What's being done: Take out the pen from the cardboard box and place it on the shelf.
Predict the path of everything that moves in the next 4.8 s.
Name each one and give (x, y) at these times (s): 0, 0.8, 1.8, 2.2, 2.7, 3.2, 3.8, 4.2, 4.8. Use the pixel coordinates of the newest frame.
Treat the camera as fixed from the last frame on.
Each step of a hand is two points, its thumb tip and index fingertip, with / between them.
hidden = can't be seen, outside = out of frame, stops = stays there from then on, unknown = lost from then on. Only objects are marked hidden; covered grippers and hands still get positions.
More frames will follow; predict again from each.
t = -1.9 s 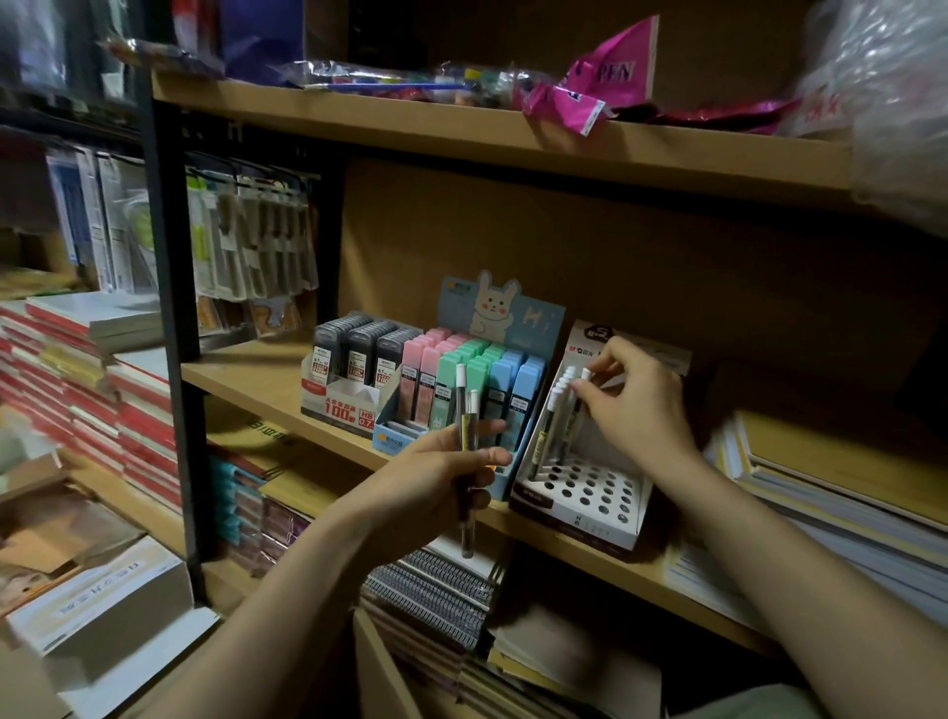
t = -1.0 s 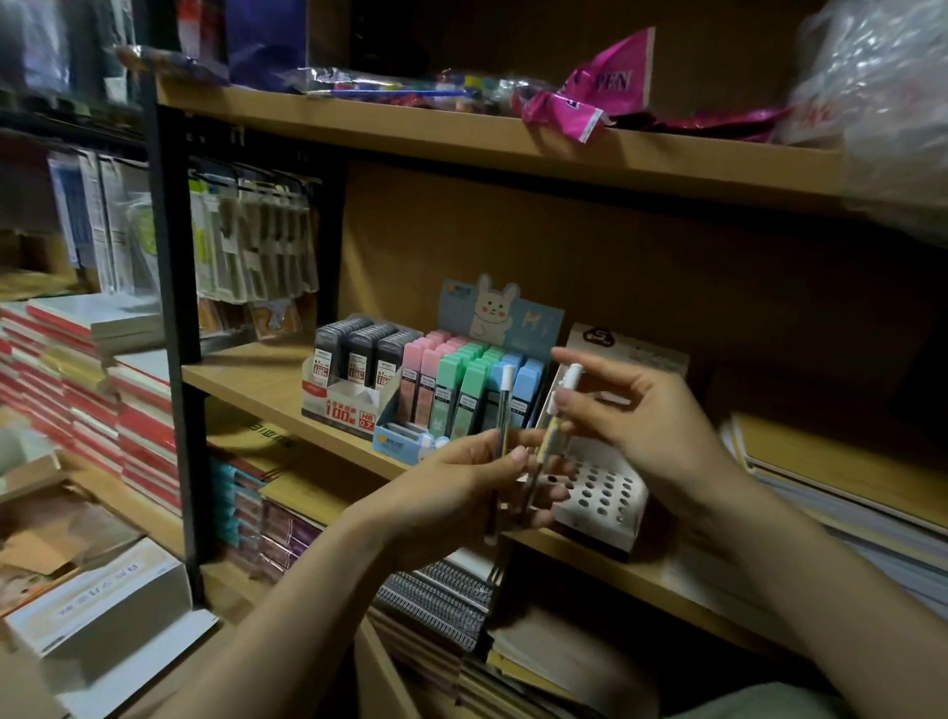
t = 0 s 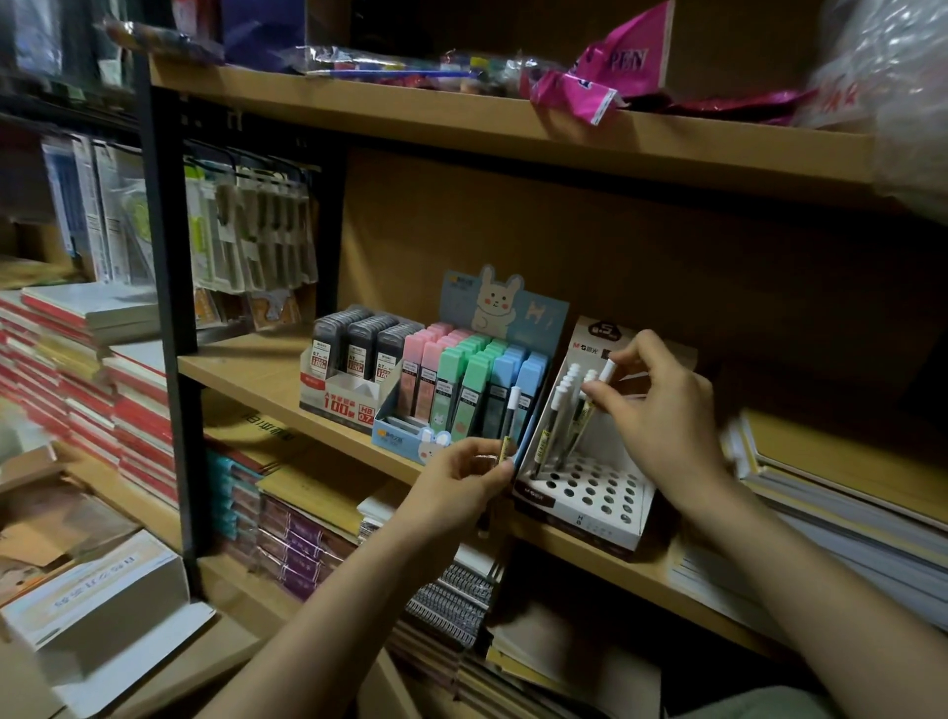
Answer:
white-capped pen: (501, 457) (544, 452) (567, 429) (566, 436) hidden hidden hidden hidden hidden
left hand: (511, 463)/(521, 453) (543, 472)/(554, 453) (557, 480)/(521, 453) (542, 499)/(518, 461) outside outside outside outside outside
right hand: (584, 382)/(608, 369) (576, 395)/(589, 350) (572, 397)/(584, 384) (580, 406)/(599, 359) outside outside outside outside outside

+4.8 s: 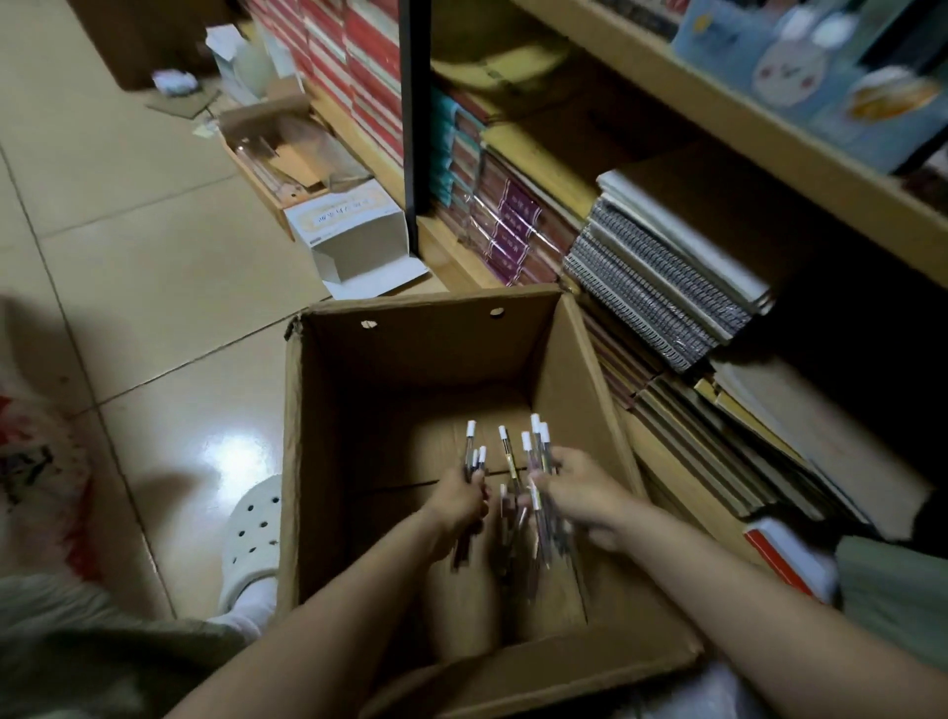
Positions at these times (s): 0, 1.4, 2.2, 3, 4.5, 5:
bunch of white-capped pens: (504, 497) outside outside outside outside outside
left hand: (479, 469)/(491, 475) outside outside outside outside outside
right hand: (528, 472)/(521, 464) outside outside outside outside outside

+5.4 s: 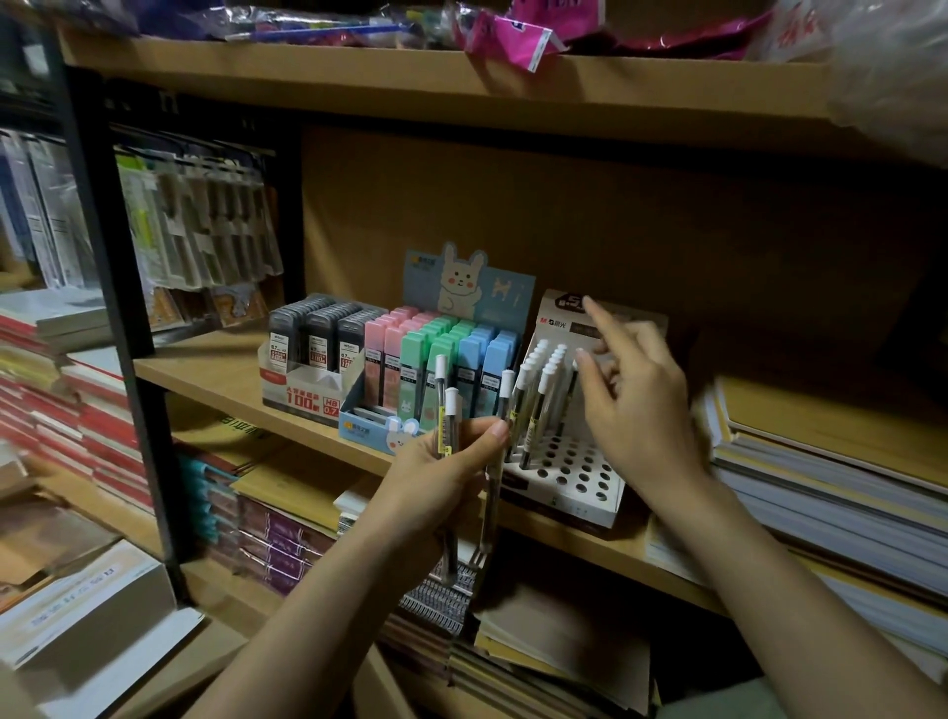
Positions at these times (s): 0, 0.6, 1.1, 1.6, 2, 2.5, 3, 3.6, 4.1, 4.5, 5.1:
bunch of white-capped pens: (462, 467) (442, 470) (437, 467) (450, 462) (487, 454) (442, 459) (449, 454) (461, 443) (499, 451) hidden hidden
white-capped pen: hidden (600, 385) (581, 386) (566, 401) hidden hidden hidden hidden hidden hidden hidden
white-capped pen: hidden hidden hidden hidden (508, 442) (584, 388) (571, 394) (565, 401) hidden hidden hidden
white-capped pen: hidden hidden hidden hidden hidden hidden hidden hidden (512, 436) (573, 385) (570, 405)
left hand: (504, 431)/(511, 432) (456, 411)/(481, 418) (461, 442)/(478, 435) (469, 442)/(490, 435) (508, 435)/(534, 427) (463, 444)/(487, 434) (468, 457)/(496, 440) (485, 462)/(514, 437) (524, 475)/(546, 462) (481, 442)/(506, 438) (467, 450)/(494, 443)
right hand: (577, 350)/(586, 297) (599, 342)/(612, 306) (590, 354)/(595, 319) (576, 374)/(569, 340) (527, 384)/(528, 343) (605, 348)/(609, 322) (584, 351)/(583, 339) (571, 360)/(575, 357) (522, 390)/(533, 335) (606, 342)/(610, 304) (593, 370)/(590, 333)

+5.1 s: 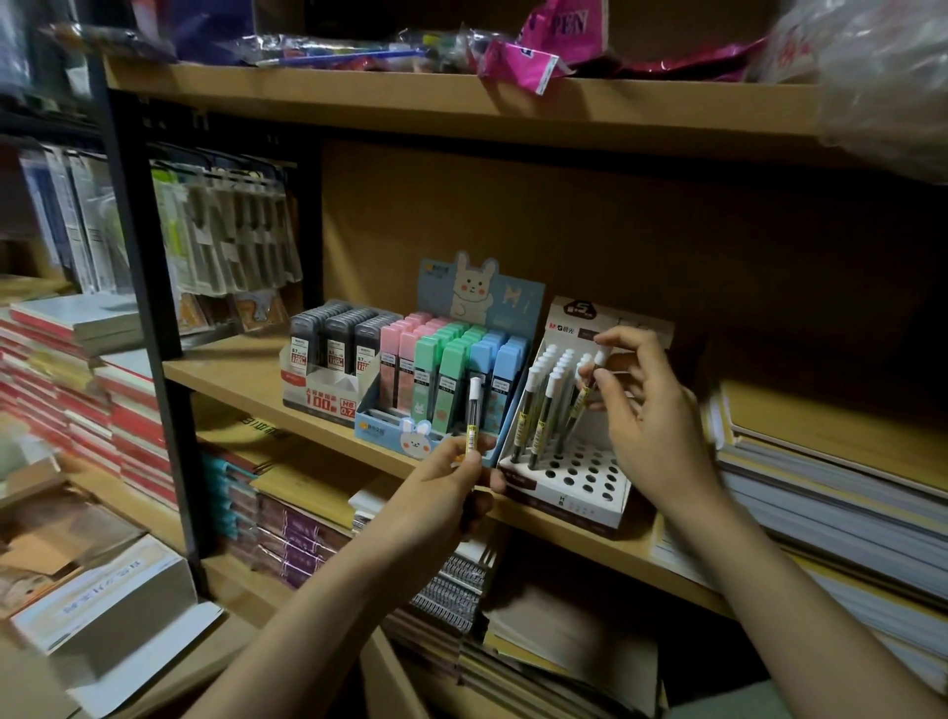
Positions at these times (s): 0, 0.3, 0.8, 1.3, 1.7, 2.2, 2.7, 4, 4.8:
white-capped pen: (471, 442) (488, 454) (490, 441) (540, 437) (585, 404) (565, 416) (571, 417) hidden hidden
left hand: (477, 450)/(503, 444) (488, 465)/(514, 455) (494, 459)/(512, 437) (542, 458)/(545, 440) (551, 542)/(556, 479) (547, 543)/(557, 471) (544, 543)/(558, 469) outside outside
right hand: (599, 374)/(595, 338) (592, 378)/(585, 353) (582, 377)/(573, 354) (540, 407)/(555, 356) (595, 372)/(617, 340) (568, 392)/(580, 364) (569, 409)/(573, 369) outside outside

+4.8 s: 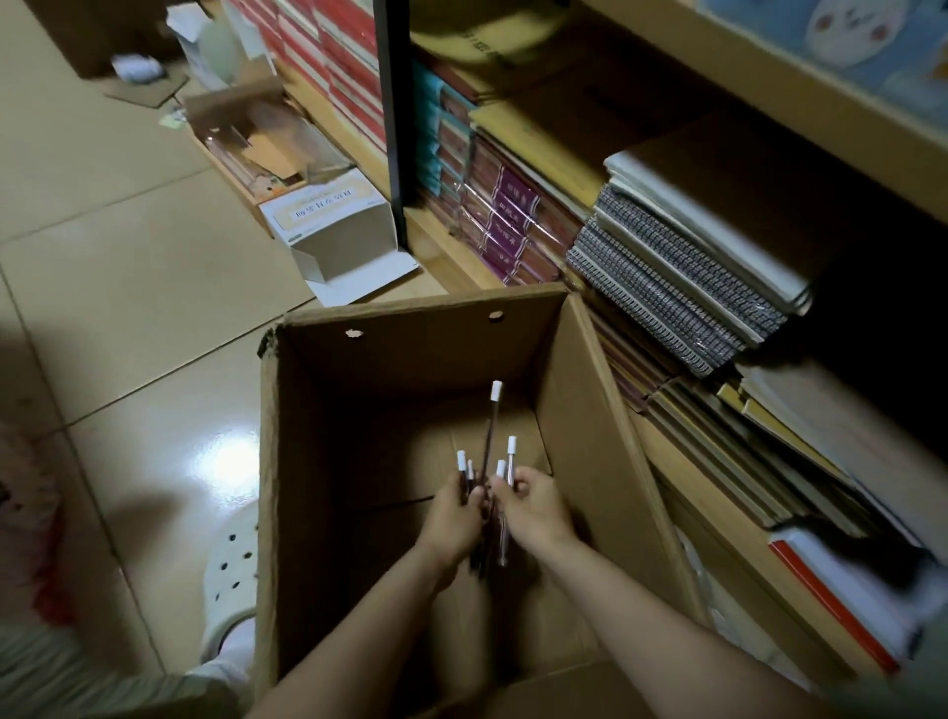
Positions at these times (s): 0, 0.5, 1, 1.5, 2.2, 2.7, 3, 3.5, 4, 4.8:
bunch of white-capped pens: (474, 516) (592, 343) outside outside outside outside outside outside outside outside
white-capped pen: (487, 445) (753, 170) outside hidden outside hidden hidden hidden hidden hidden
white-capped pen: (499, 516) outside hidden hidden hidden hidden hidden hidden hidden outside
white-capped pen: (508, 497) outside hidden hidden hidden hidden hidden outside outside outside
left hand: (478, 487)/(490, 476) (659, 293)/(672, 306) outside outside outside outside unknown
right hand: (492, 478)/(490, 487) outside unknown

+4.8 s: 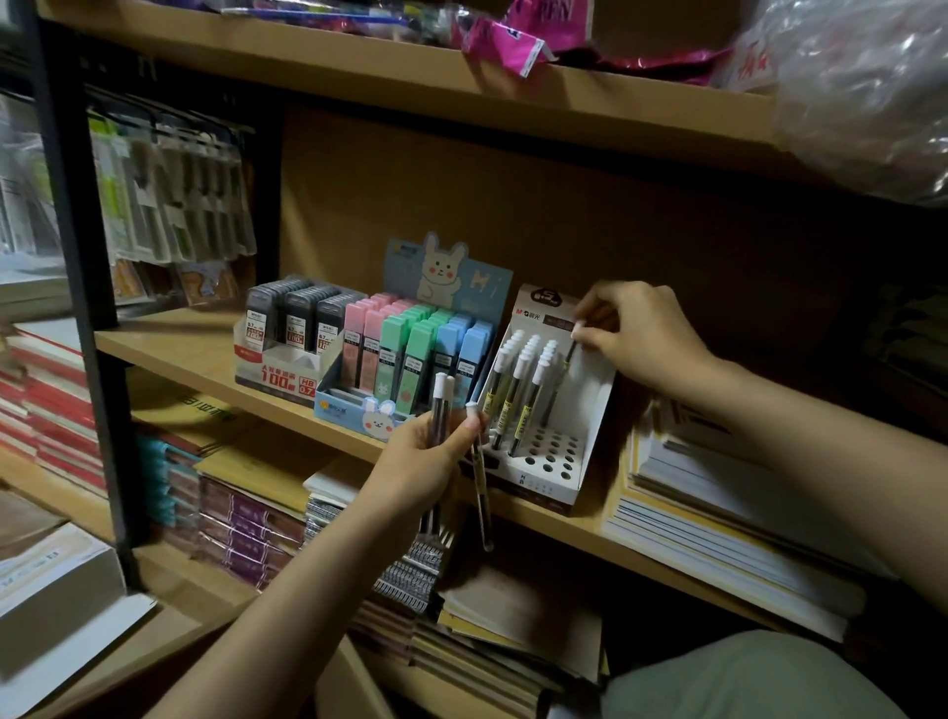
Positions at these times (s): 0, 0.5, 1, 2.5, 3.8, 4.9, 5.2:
bunch of white-capped pens: (436, 449) (446, 445) (468, 446) (482, 421) hidden hidden hidden
white-capped pen: (560, 374) (555, 392) hidden hidden hidden hidden hidden
white-capped pen: (480, 474) (494, 474) (516, 480) (552, 393) hidden hidden hidden
white-capped pen: hidden hidden hidden hidden (462, 442) (582, 373) (559, 389)
left hand: (477, 413)/(492, 425) (492, 406)/(503, 421) (525, 414)/(534, 424) (498, 433)/(522, 413) (474, 438)/(497, 433) (490, 453)/(458, 405) (508, 454)/(475, 410)
right hand: (572, 331)/(571, 316) (565, 346)/(564, 335) (512, 394)/(504, 386) (558, 312)/(555, 290) (559, 362)/(560, 346) (594, 336)/(606, 310) (567, 359)/(580, 341)

